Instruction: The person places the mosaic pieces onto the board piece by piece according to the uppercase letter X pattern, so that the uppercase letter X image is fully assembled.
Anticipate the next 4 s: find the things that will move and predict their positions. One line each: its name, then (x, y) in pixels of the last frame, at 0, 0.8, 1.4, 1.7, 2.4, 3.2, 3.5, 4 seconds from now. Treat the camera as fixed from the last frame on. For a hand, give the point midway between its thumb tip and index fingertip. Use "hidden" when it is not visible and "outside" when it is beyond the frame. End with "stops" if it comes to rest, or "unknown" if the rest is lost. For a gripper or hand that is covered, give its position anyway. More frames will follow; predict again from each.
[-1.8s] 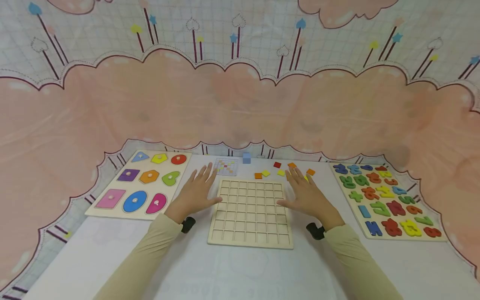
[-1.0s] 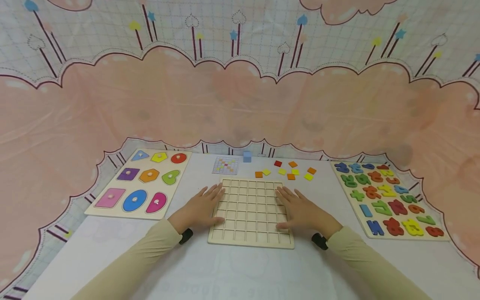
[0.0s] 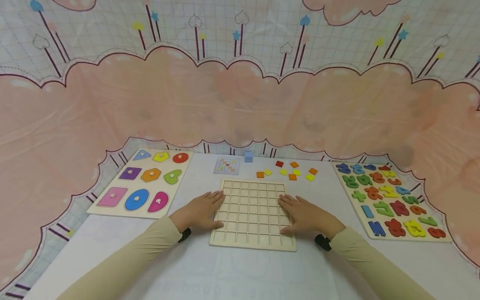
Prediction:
right hand: (273, 215) (286, 181) (290, 175) (290, 176) (288, 179) stops

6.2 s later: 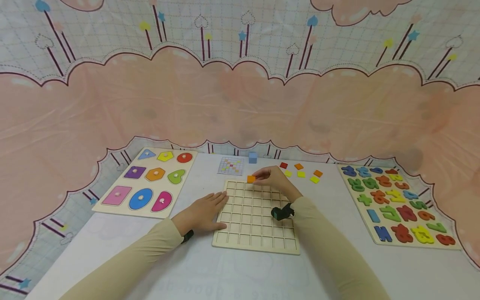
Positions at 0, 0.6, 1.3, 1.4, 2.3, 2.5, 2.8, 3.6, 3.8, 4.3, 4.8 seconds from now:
orange square mosaic tile: (251, 179) (241, 188) (239, 192) stops
right hand: (248, 180) (238, 189) (236, 191) (237, 191) (250, 178) (261, 169) (265, 169) (262, 174) (258, 175) (256, 178) (255, 179)

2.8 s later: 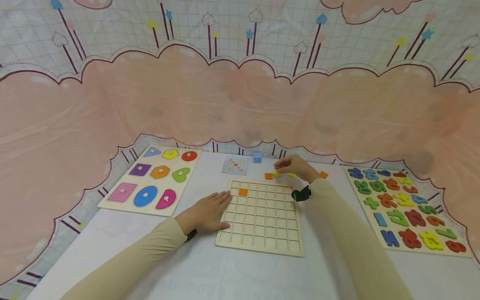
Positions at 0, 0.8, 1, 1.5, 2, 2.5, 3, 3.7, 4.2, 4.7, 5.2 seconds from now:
orange square mosaic tile: (269, 176) (269, 176) (266, 177) (264, 178) (264, 178) (264, 176) (261, 174) (255, 186) (253, 195) (252, 198) (251, 199)
right hand: (270, 169) (267, 174) (263, 174) (261, 178) (260, 179) (260, 178) (257, 176) (251, 188) (250, 197) (249, 200) (248, 201)

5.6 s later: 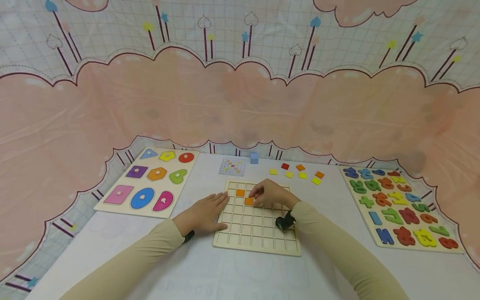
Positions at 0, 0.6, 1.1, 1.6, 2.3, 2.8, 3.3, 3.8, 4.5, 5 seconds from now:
red square mosaic tile: (285, 167) (285, 167) (285, 167) (285, 167) (285, 166) (285, 167) (280, 170) (279, 171) stops
right hand: (246, 202) (246, 200) (254, 193) (273, 172) (280, 166) (282, 166) (277, 170) (275, 171) stops

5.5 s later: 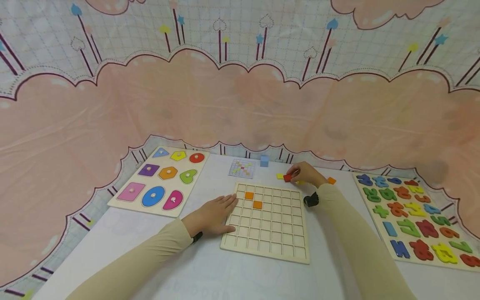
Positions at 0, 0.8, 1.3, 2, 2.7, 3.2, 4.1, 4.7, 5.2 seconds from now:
red square mosaic tile: (287, 178) (286, 175) (281, 188) (269, 208) (267, 214) stops
right hand: (283, 178) (282, 176) (277, 188) (265, 210) (263, 214) (264, 214) (263, 211) (287, 190) (314, 181)

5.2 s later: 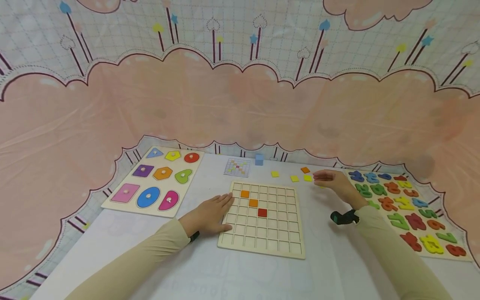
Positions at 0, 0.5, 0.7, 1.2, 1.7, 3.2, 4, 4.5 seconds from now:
yellow square mosaic tile: (321, 184) (321, 184) (321, 184) (320, 184) (318, 188) (319, 188) (318, 187) (305, 183)
right hand: (308, 178) (317, 179) (316, 180) (314, 184) (311, 188) (314, 190) (313, 188) (301, 185)

